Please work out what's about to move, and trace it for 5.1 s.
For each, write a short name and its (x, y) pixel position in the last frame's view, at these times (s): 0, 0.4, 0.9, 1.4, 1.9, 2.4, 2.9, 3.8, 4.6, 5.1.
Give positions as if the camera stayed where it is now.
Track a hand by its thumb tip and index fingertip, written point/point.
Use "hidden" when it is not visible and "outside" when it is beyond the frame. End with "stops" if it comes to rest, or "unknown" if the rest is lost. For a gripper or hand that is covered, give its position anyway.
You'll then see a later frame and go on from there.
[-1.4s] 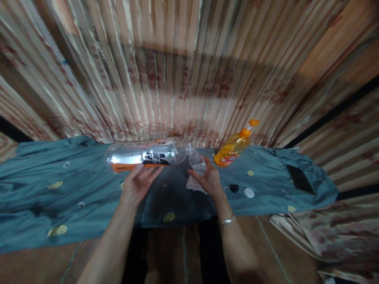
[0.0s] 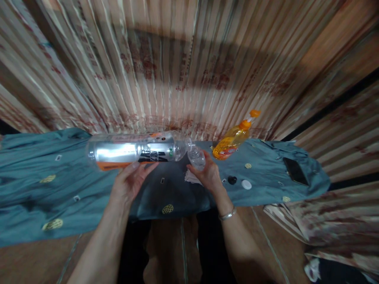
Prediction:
left hand: (142, 161)/(134, 156) (140, 163)/(130, 150) (141, 164)/(131, 153) (141, 163)/(131, 154) (142, 164)/(130, 158) (142, 167)/(133, 157) (141, 165)/(131, 157) (143, 165)/(135, 156) (144, 165)/(136, 156) (144, 165)/(133, 165)

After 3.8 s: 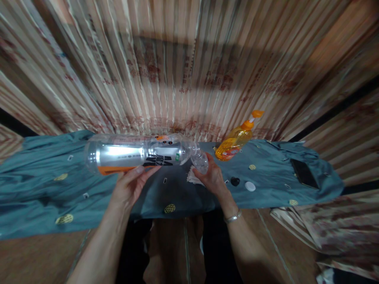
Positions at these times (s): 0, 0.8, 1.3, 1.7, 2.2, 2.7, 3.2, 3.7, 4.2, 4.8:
left hand: (145, 165)/(138, 156) (146, 164)/(140, 156) (146, 165)/(137, 165) (147, 165)/(135, 167) (146, 165)/(137, 165) (146, 164)/(136, 156) (146, 165)/(136, 167) (147, 165)/(138, 161) stops

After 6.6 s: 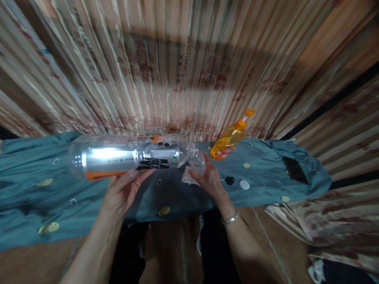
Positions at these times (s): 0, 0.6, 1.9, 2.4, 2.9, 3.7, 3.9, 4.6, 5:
left hand: (139, 168)/(132, 156) (141, 170)/(131, 161) (141, 168)/(129, 161) (140, 169)/(129, 168) (138, 168)/(133, 162) (141, 168)/(135, 153) (140, 168)/(135, 153) (140, 168)/(132, 148) (139, 169)/(137, 150)

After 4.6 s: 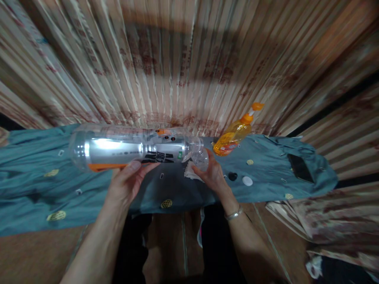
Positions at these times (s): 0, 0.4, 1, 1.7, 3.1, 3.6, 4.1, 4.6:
left hand: (144, 160)/(135, 140) (143, 160)/(140, 142) (143, 160)/(139, 143) (145, 159)/(138, 142) (150, 160)/(141, 156) (149, 160)/(139, 160) (150, 159)/(142, 157) (148, 157)/(141, 154)

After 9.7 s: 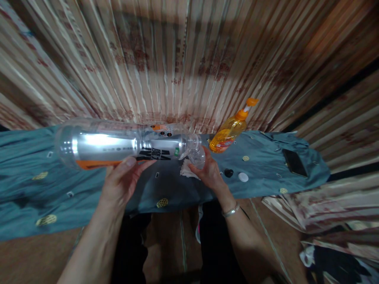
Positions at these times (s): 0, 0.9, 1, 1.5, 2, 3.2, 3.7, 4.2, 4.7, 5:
left hand: (139, 155)/(132, 159) (139, 155)/(134, 156) (139, 156)/(135, 154) (139, 156)/(136, 148) (136, 157)/(133, 156) (132, 157)/(132, 142) (138, 158)/(130, 140) (137, 158)/(130, 143) (133, 156)/(131, 147) (132, 155)/(128, 157)

